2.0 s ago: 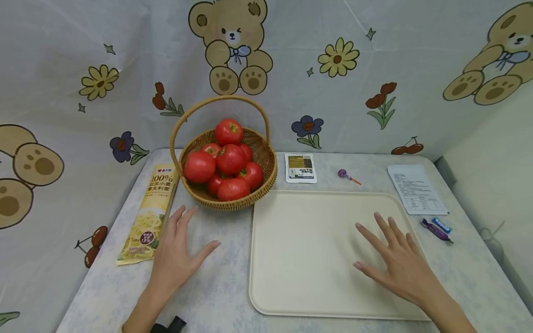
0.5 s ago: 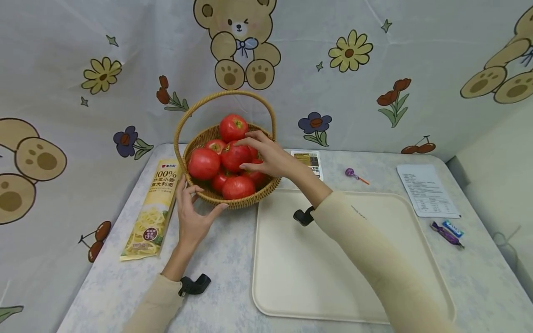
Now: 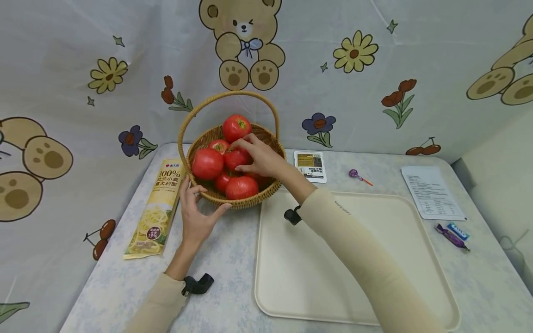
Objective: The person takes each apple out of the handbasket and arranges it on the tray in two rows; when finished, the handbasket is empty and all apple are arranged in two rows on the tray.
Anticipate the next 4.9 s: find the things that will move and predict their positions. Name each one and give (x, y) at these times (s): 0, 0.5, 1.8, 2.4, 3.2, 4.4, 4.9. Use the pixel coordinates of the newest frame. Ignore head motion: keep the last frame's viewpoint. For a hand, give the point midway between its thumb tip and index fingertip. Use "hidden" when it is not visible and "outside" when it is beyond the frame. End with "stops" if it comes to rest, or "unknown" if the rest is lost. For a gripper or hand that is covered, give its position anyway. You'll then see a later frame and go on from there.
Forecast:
red apple: (237, 158) (238, 155) (299, 201) (297, 205) stops
right hand: (235, 160) (236, 157) (305, 206) (304, 213) (283, 178) (237, 189) (239, 188)

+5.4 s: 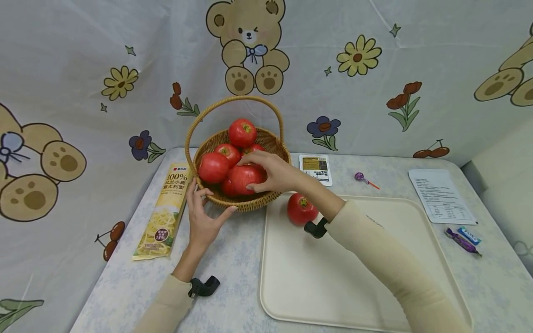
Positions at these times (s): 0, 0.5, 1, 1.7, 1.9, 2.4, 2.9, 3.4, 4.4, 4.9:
red apple: (247, 179) (282, 167) (334, 190) (340, 206) (339, 208) (341, 211) (336, 212) stops
right hand: (246, 177) (283, 169) (337, 196) (342, 214) (343, 217) (345, 219) (327, 195) (273, 169) (258, 181) (258, 179)

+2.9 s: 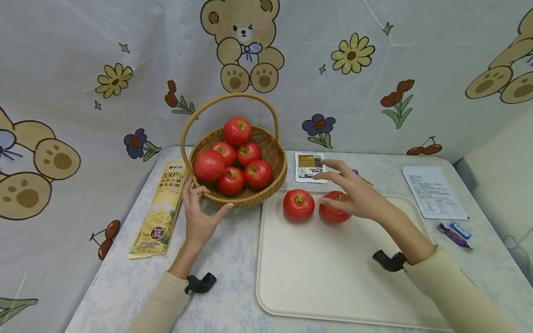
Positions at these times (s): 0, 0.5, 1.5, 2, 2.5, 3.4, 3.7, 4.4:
red apple: (258, 174) (258, 174) (255, 175) (254, 173) (255, 162) (302, 157) (346, 178) (376, 209)
right hand: (322, 192) (269, 167) (254, 179) (254, 176) (253, 164) (306, 162) (350, 182) (379, 212)

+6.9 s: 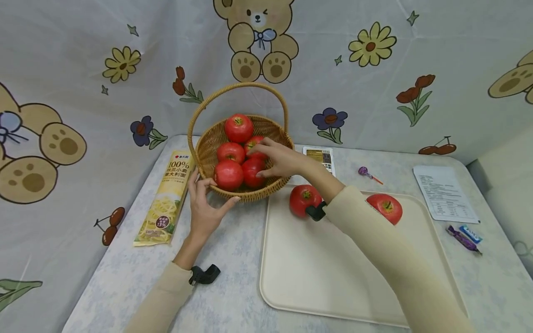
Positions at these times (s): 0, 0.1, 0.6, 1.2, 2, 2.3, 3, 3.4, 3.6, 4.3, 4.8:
red apple: (255, 173) (255, 173) (253, 172) (253, 172) (265, 150) (287, 146) (379, 180) (418, 193) (420, 211) stops
right hand: (255, 166) (254, 166) (251, 174) (252, 174) (265, 152) (289, 149) (383, 184) (419, 200) (419, 215) (410, 214) (407, 212)

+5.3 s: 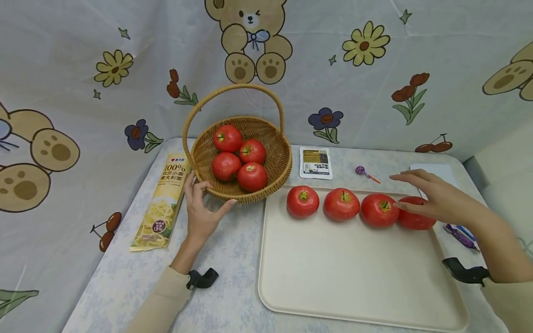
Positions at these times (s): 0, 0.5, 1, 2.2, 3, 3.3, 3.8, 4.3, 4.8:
red apple: (252, 177) (252, 177) (252, 177) (248, 178) (246, 168) (255, 158) (289, 167) (314, 206) (309, 232)
right hand: (400, 196) (345, 178) (281, 168) (245, 182) (244, 172) (253, 160) (285, 169) (312, 209) (313, 238)

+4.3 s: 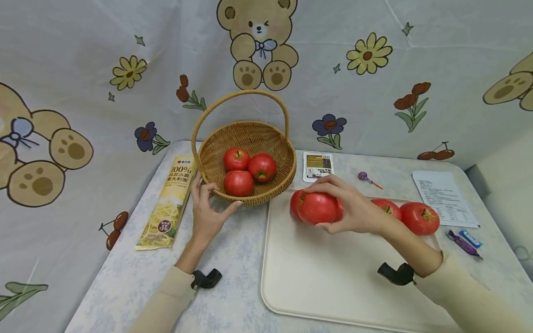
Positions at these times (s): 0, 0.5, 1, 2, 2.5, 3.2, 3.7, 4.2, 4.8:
red apple: (317, 208) (313, 234) (307, 244) (311, 248) stops
right hand: (316, 211) (316, 239) (313, 248) (315, 253) (315, 241) (296, 200) (266, 169) (259, 172) (259, 172)

